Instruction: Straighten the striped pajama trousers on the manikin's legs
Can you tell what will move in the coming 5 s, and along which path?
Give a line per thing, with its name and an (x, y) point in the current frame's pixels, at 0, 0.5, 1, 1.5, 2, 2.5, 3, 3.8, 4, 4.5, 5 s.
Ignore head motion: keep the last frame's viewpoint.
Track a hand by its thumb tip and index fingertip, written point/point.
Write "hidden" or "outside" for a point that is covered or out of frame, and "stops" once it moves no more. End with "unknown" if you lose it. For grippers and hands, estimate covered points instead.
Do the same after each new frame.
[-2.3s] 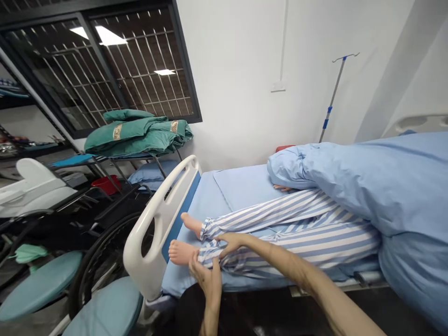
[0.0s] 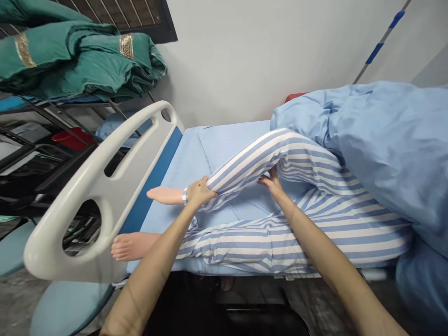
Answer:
manikin's right leg in striped pajama trousers: (259, 156) (246, 182) (268, 152) (273, 148) (243, 182) (247, 178) (265, 160) (248, 180) (243, 186) (233, 203) (233, 203)
left hand: (214, 194)/(210, 184) (183, 194)/(184, 184) (220, 195)/(215, 185) (229, 195)/(224, 185) (185, 201)/(187, 191) (183, 197)/(187, 187) (222, 198)/(220, 188) (188, 188)/(191, 180) (189, 193)/(194, 185) (204, 242)/(207, 219) (179, 255)/(191, 229)
right hand: (261, 179)/(264, 166) (254, 198)/(253, 192) (270, 175)/(272, 167) (275, 176)/(280, 162) (253, 195)/(250, 188) (253, 192)/(250, 190) (264, 179)/(265, 169) (256, 197)/(256, 193) (254, 205)/(255, 205) (255, 208)/(253, 209) (262, 260)/(260, 258)

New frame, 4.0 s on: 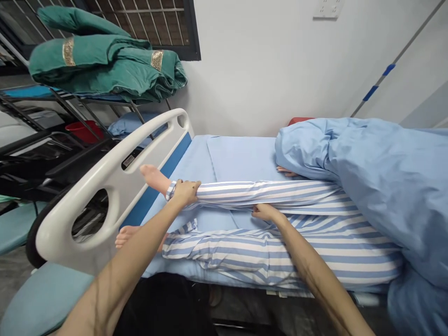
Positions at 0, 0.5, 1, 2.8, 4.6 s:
manikin's right leg in striped pajama trousers: (249, 194) (243, 211) stops
manikin's left leg in striped pajama trousers: (266, 255) (266, 255) (266, 255) (281, 232) (274, 233)
left hand: (195, 196)/(200, 188) (204, 245)/(209, 223) (178, 256)/(193, 231) (199, 263)/(211, 231) (190, 262)/(202, 229)
right hand: (255, 216)/(255, 216) (255, 219)/(253, 219) (261, 268)/(259, 266) (327, 289)/(319, 250) (311, 264)/(305, 241)

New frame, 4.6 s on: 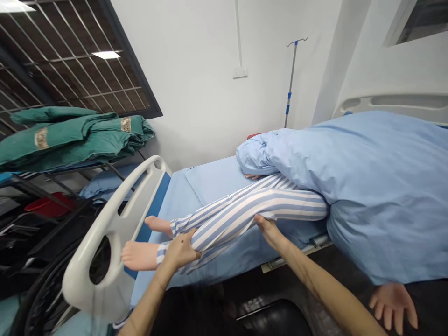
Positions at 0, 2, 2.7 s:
manikin's left leg in striped pajama trousers: (242, 215) (243, 224) (251, 242)
right hand: (255, 216)/(254, 209) (245, 232)/(245, 223) (229, 282)/(230, 280)

